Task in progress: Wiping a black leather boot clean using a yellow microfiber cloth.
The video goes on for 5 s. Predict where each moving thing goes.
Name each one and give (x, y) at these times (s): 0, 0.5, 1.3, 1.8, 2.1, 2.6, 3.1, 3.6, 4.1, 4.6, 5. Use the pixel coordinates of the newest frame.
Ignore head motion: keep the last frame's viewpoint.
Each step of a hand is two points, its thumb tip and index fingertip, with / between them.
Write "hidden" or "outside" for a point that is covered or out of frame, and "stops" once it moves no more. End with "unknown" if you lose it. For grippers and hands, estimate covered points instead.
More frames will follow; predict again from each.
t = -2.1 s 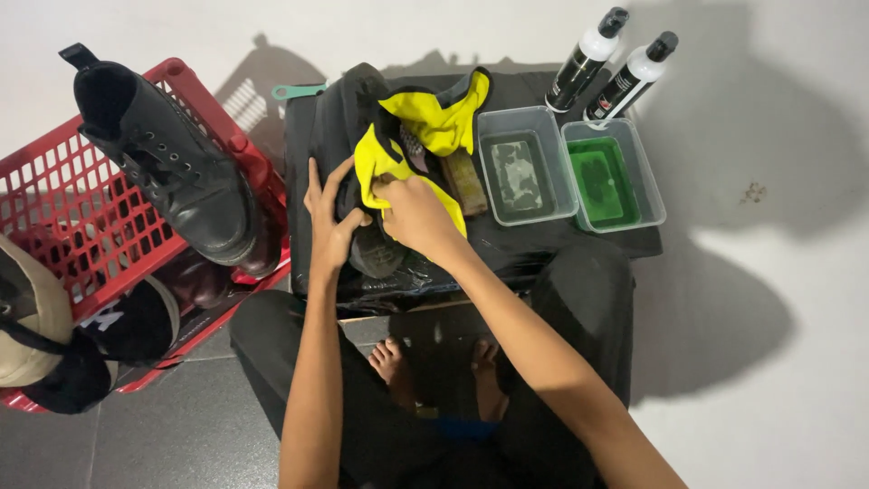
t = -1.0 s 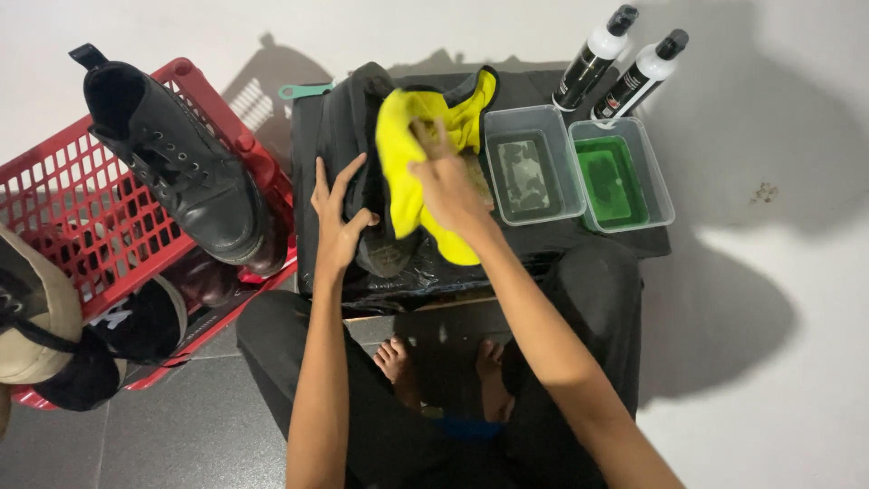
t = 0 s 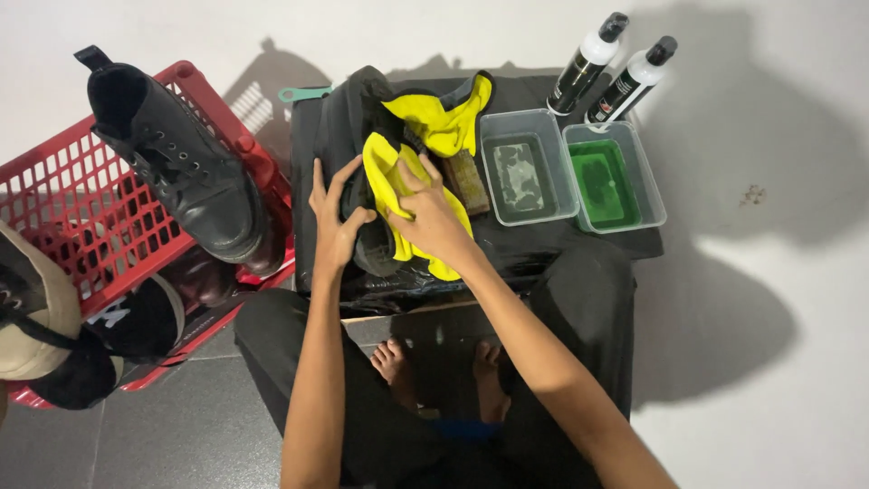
yellow microfiber cloth: (413, 204) (413, 209) (414, 186) (417, 221) (411, 201) (409, 204) (423, 203) (422, 212) (406, 244) (405, 198) (414, 238)
left hand: (375, 212)/(361, 158) (353, 181)/(359, 150) (355, 183)/(359, 151) (360, 186)/(359, 152) (352, 185)/(355, 161) (350, 186)/(356, 163) (378, 200)/(358, 157) (379, 205)/(361, 155) (348, 198)/(362, 167) (379, 199)/(358, 157) (376, 197)/(358, 149)
right hand: (389, 211)/(403, 228) (385, 222)/(390, 216) (380, 169)/(394, 179) (371, 234)/(384, 228) (363, 196)/(375, 192) (364, 202)/(381, 207) (405, 184)/(413, 174) (392, 195)/(398, 165) (353, 235)/(356, 194) (377, 158)/(382, 139) (391, 206)/(395, 188)

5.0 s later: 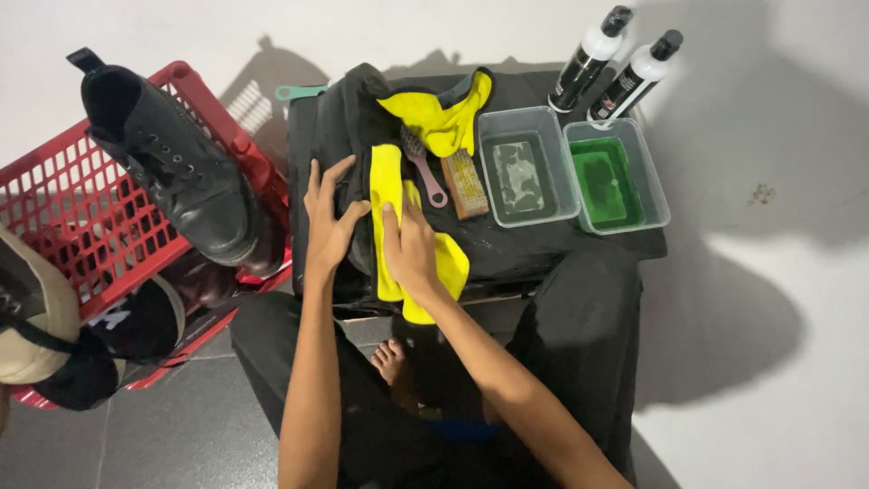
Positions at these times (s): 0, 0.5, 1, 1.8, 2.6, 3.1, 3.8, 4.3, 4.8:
black leather boot: (354, 170) (356, 175) (353, 193) stops
yellow microfiber cloth: (410, 238) (411, 203) (403, 198) (407, 208) (425, 213) (412, 217) (416, 208) (422, 226) (418, 225)
left hand: (371, 197)/(353, 149) (369, 218)/(356, 161) (362, 200)/(325, 158) (363, 197)/(325, 156) (358, 190)/(324, 154) (336, 188)/(322, 154) (358, 192)/(323, 157) stops
right hand: (387, 206)/(391, 187) (373, 158)/(380, 158) (376, 155)/(387, 196) (367, 176)/(389, 155) (411, 181)/(417, 224) (372, 193)/(382, 226) (379, 183)/(379, 204) (390, 198)/(404, 234) (380, 204)/(399, 234)

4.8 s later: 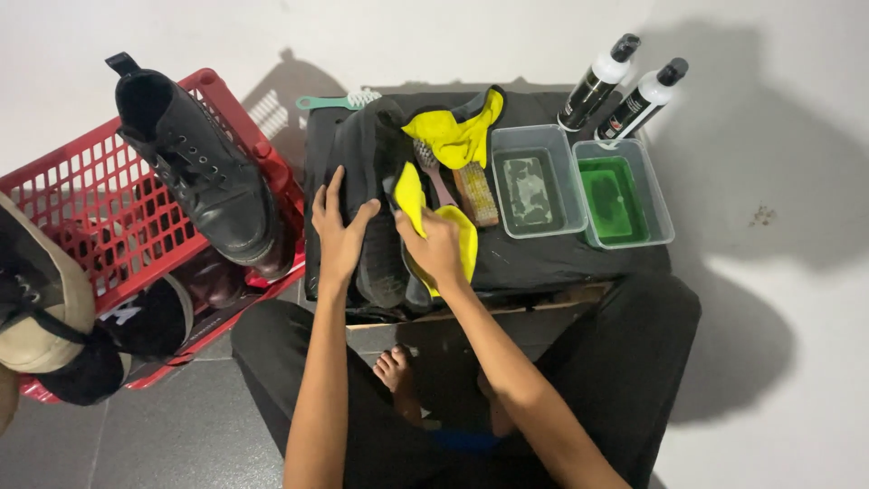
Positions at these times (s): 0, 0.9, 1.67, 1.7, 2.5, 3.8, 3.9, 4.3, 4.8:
yellow microfiber cloth: (433, 234) (431, 230) (425, 219) (426, 223) (430, 241) (426, 221) (423, 219) (441, 227) (439, 245)
right hand: (397, 212)/(414, 241) (393, 192)/(407, 223) (386, 181)/(395, 219) (382, 186)/(395, 223) (384, 219)/(404, 258) (423, 181)/(433, 225) (377, 199)/(403, 232) (428, 190)/(430, 230) (420, 216)/(435, 255)

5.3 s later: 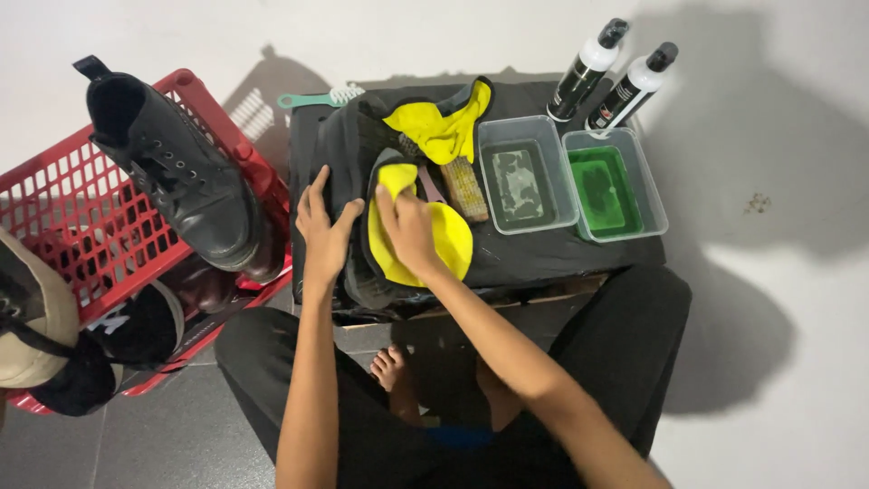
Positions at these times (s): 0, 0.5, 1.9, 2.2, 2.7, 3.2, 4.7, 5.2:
yellow microfiber cloth: (415, 228) (425, 266) (416, 239) (421, 239) (419, 251) stops
right hand: (379, 189)/(387, 225) (387, 265)/(405, 290) (381, 208)/(391, 238) (388, 209)/(400, 231) (376, 227)/(396, 258) (370, 216)/(396, 246) (376, 217)/(393, 254) (370, 224)/(398, 259)

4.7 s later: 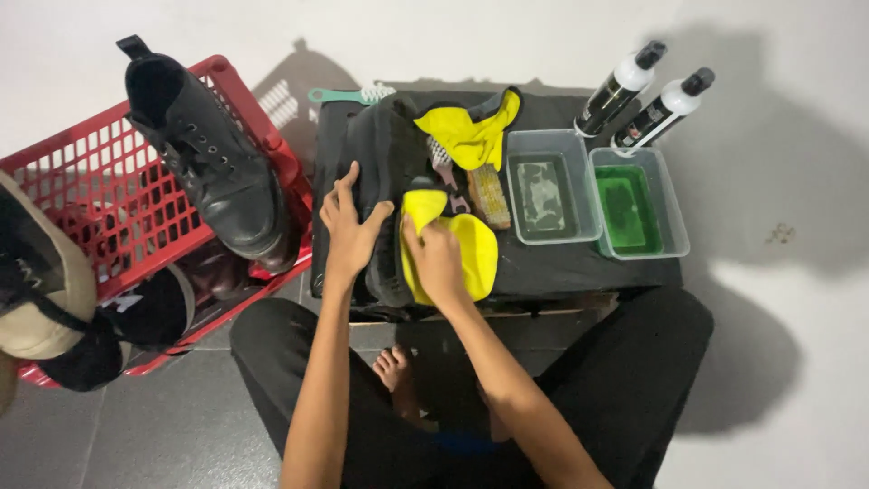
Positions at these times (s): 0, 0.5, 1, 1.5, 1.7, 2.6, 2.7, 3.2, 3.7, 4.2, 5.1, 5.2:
yellow microfiber cloth: (444, 247) (443, 251) (440, 233) (445, 226) (440, 229) (432, 230) (429, 238) (428, 236) (436, 253) (439, 215) stops
left hand: (391, 206)/(355, 165) (391, 203)/(355, 164) (386, 211)/(351, 167) (391, 219)/(355, 167) (392, 219)/(354, 166) (385, 209)/(372, 169) (385, 208)/(371, 169) (384, 209)/(373, 175) (385, 210)/(376, 183) (392, 222)/(381, 195) (388, 230)/(383, 186) (392, 227)/(385, 187)
right hand: (402, 218)/(415, 255) (396, 225)/(420, 261) (399, 200)/(423, 233) (411, 180)/(427, 217) (402, 204)/(427, 223) (400, 195)/(407, 171) (399, 205)/(406, 183) (398, 195)/(398, 187) (405, 219)/(417, 254) (404, 153)/(416, 188) (394, 180)/(404, 212) (395, 177)/(393, 195)

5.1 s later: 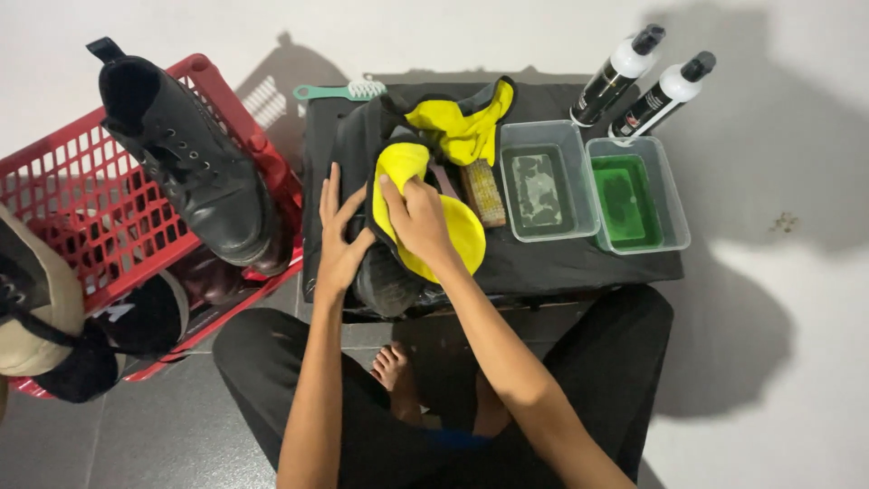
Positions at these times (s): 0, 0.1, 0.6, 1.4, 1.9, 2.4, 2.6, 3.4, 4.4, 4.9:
yellow microfiber cloth: (424, 213) (426, 208) (435, 217) (437, 210) (434, 205) (434, 210) (431, 208) (430, 209) (437, 199) (441, 198)
left hand: (379, 230)/(372, 185) (383, 227)/(374, 186) (383, 227)/(376, 176) (384, 225)/(374, 174) (384, 227)/(373, 175) (386, 229)/(376, 172) (386, 225)/(378, 170) (382, 227)/(371, 175) (388, 214)/(378, 176) (388, 213)/(379, 177)
right hand: (383, 179)/(394, 211) (383, 176)/(383, 194) (395, 184)/(403, 212) (395, 176)/(412, 212) (388, 178)/(396, 151) (398, 185)/(404, 157) (399, 186)/(404, 156) (400, 180)/(400, 153) (415, 159)/(428, 156) (427, 169)/(424, 157)

